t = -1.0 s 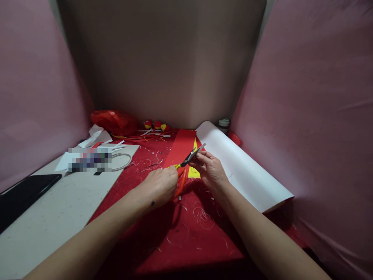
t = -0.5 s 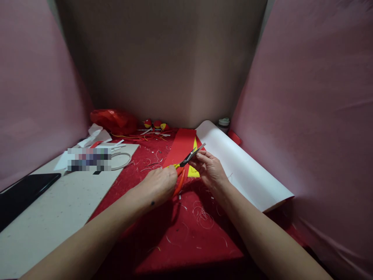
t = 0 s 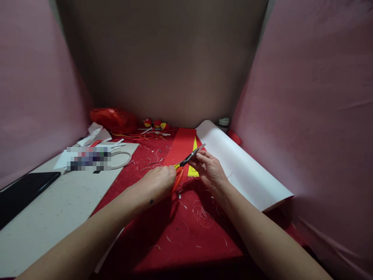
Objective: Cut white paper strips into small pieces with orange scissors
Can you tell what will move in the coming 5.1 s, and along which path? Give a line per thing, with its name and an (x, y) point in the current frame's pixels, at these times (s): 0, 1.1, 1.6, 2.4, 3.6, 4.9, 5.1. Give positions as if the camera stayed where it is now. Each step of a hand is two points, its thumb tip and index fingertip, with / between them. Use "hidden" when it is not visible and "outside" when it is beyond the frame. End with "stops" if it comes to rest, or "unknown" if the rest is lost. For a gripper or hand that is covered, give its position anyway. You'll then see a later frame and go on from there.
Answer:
orange-handled scissors: (181, 166) (181, 167) (181, 167) (181, 167) (173, 152) (157, 148) (160, 147)
long white paper strip: (196, 152) (179, 162) (178, 163) (177, 164) (180, 164) (181, 158) (181, 158)
left hand: (173, 181)/(172, 178) (176, 184)/(174, 180) (176, 188)/(174, 178) (179, 187)/(177, 179) (170, 167)/(168, 168) (167, 166)/(164, 160) (170, 166)/(166, 159)
right hand: (197, 155)/(198, 154) (201, 150)/(203, 151) (199, 151)/(202, 153) (197, 154)/(197, 155) (196, 154)/(198, 157) (213, 145)/(215, 146) (204, 149)/(202, 149)

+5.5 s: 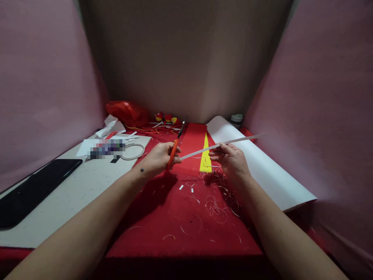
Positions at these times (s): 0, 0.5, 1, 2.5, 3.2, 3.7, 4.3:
orange-handled scissors: (176, 145) (168, 136) (166, 133) (177, 141) (178, 142) (178, 142) (181, 142)
long white paper strip: (211, 148) (220, 143) (219, 143) (217, 147) (217, 150) (218, 148) (189, 163)
left hand: (182, 161)/(180, 154) (179, 154)/(174, 148) (178, 154)/(175, 148) (188, 159)/(185, 153) stops
right hand: (220, 144)/(219, 146) (239, 140)/(237, 139) (235, 136)/(230, 139) (201, 158)/(200, 158) (198, 162)/(197, 162) (200, 156)/(195, 165) (196, 159)/(194, 164)

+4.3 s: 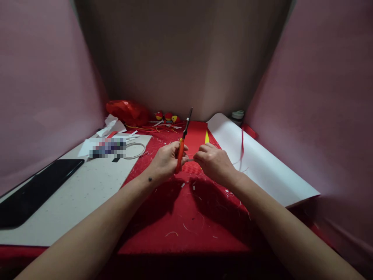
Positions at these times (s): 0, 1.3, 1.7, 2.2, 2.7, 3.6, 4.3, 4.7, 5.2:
orange-handled scissors: (182, 140) (161, 129) (181, 138) (189, 159) (190, 159) stops
long white paper strip: (191, 160) (185, 181) (180, 181) (169, 200) (174, 198) (172, 197) (171, 198) stops
left hand: (191, 158)/(188, 151) (168, 145)/(165, 141) (183, 158)/(183, 157) (183, 172)/(181, 172) (185, 174)/(182, 172) (186, 172)/(181, 172) (184, 181)/(179, 173) (183, 177)/(180, 173) (185, 179)/(181, 174)
right hand: (198, 157)/(195, 161) (219, 134)/(222, 134) (213, 142)/(217, 142) (209, 145)/(210, 147) (210, 146)/(211, 148) (211, 146)/(213, 147) (209, 147)/(211, 147) (209, 147)/(210, 148) (207, 150)/(209, 149)

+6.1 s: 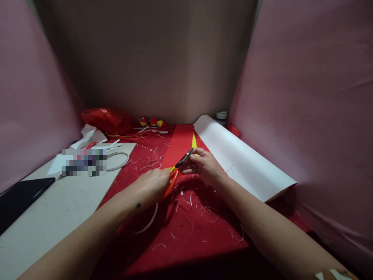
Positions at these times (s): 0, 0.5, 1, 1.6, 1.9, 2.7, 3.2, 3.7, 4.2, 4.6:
orange-handled scissors: (175, 168) (161, 148) (167, 151) (164, 151) (170, 154) (175, 168) stops
long white paper strip: (157, 208) (158, 192) (160, 188) (164, 192) (161, 187) (188, 155) (194, 150) stops
left hand: (173, 183)/(170, 185) (175, 164)/(171, 168) (179, 175)/(171, 168) (174, 169)/(170, 168) (176, 179)/(170, 174) (176, 188)/(178, 184) (169, 182)/(163, 183) (167, 186)/(164, 181) (166, 182)/(165, 183) (168, 188)/(164, 185)
right hand: (189, 157)/(190, 156) (194, 151)/(196, 152) (190, 155)/(190, 157) (190, 155)/(192, 157) (193, 153)/(193, 154) (193, 154)/(195, 154) stops

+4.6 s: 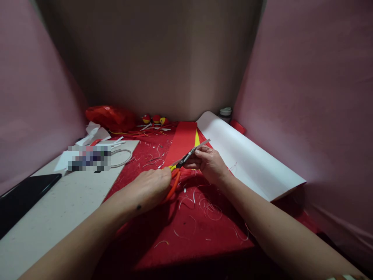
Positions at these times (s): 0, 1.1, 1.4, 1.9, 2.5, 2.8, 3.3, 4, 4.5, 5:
orange-handled scissors: (177, 167) (166, 142) (170, 145) (171, 148) (168, 150) (166, 149) (167, 150) (163, 149) (160, 147) (167, 148)
long white paper strip: (197, 149) (167, 182) (168, 181) (168, 181) (165, 178) (164, 178) (169, 170) (166, 162) (167, 159) (169, 161)
left hand: (170, 185)/(167, 182) (181, 163)/(174, 161) (183, 169)/(178, 165) (182, 170)/(176, 165) (177, 174)/(172, 166) (174, 172)/(170, 165) (168, 176)/(167, 168) (162, 168)/(156, 163) (161, 166)/(156, 159) (164, 168)/(160, 163)
right hand: (194, 152)/(193, 153) (192, 153)/(192, 155) (190, 159)/(191, 159) (194, 152)/(192, 154) (202, 147)/(201, 149) (203, 146)/(203, 148) (206, 145)/(207, 146) (210, 141)/(209, 142) (209, 142)/(210, 142) (203, 145)/(204, 144)

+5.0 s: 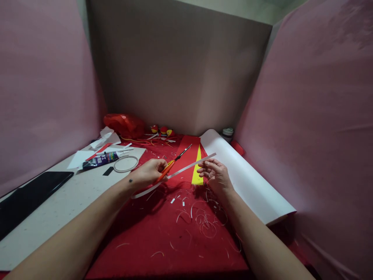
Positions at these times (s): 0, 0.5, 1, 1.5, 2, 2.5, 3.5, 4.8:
orange-handled scissors: (173, 162) (175, 163) (166, 154) (179, 175) (180, 177) (180, 178) (180, 180) (178, 164)
long white paper strip: (174, 174) (176, 175) (178, 183) (197, 165) (197, 167) (197, 167) (197, 167) (171, 192)
left hand: (168, 180)/(165, 174) (170, 182)/(166, 176) (173, 170)/(165, 169) (169, 193)/(169, 188) (173, 194)/(170, 189) (173, 195)/(170, 189) (180, 197)/(172, 192) (183, 185)/(181, 179)
right hand: (206, 163)/(207, 162) (205, 162)/(206, 163) (206, 161)/(207, 163) (200, 164)/(200, 166) (197, 168)/(196, 168) (196, 168)/(196, 168) (195, 170)/(194, 170) (195, 176)/(189, 168)

